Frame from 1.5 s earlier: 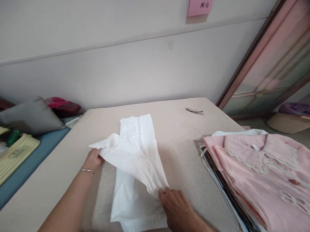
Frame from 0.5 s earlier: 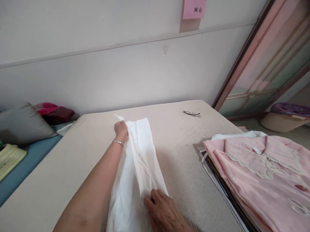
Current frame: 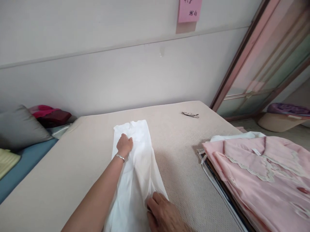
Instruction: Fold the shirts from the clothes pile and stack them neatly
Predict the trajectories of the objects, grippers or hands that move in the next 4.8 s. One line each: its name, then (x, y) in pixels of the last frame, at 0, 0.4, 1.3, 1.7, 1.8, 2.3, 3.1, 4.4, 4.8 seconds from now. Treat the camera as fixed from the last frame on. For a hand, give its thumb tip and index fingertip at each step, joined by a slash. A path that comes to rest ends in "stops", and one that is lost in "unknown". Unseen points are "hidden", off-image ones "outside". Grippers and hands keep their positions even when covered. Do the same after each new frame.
left hand: (130, 138)/(128, 137) (131, 138)/(130, 136) (148, 137)/(151, 134) (149, 151)/(146, 141) (148, 157)/(145, 146) (147, 220)/(159, 210) (110, 201)/(105, 207) (138, 187)/(142, 172) (138, 187)/(141, 171)
right hand: (153, 216)/(149, 212) (155, 217)/(153, 219) (168, 199)/(168, 204) (168, 189)/(167, 193) (167, 193)/(164, 196) (170, 183)/(170, 185) (154, 193)/(153, 173) outside outside

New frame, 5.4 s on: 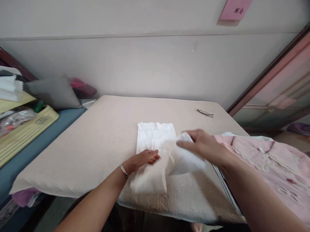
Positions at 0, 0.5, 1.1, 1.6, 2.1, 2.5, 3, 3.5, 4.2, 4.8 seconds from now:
white button-up shirt: (161, 156) (157, 144) (157, 159) stops
right hand: (177, 143)/(178, 146) (172, 135)/(175, 139) (176, 151)/(181, 158) (179, 151)/(180, 156) (181, 162)/(181, 166) (182, 163)/(183, 165) (168, 151)/(174, 141) (163, 163)/(169, 150) (134, 143)/(136, 134) (167, 145)/(172, 137)

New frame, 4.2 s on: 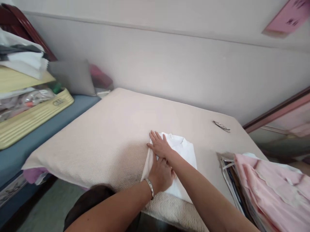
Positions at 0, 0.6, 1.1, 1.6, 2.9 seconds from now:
left hand: (174, 169)/(174, 159) (186, 186)/(184, 167) (188, 188)/(186, 167) (182, 181)/(186, 166) (156, 139)/(153, 138)
right hand: (147, 143)/(149, 133) (180, 152)/(186, 144) (155, 135)/(154, 135) (153, 134)/(154, 130) (202, 177)/(206, 170)

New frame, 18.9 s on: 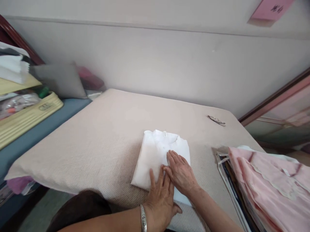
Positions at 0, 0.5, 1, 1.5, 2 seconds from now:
left hand: (184, 211)/(174, 175) (179, 213)/(170, 181) (179, 217)/(173, 181) (153, 189)/(150, 178) (147, 188)/(146, 177)
right hand: (164, 166)/(166, 153) (139, 172)/(137, 153) (134, 145)/(137, 133) (135, 167)/(136, 149) (137, 135)/(143, 126)

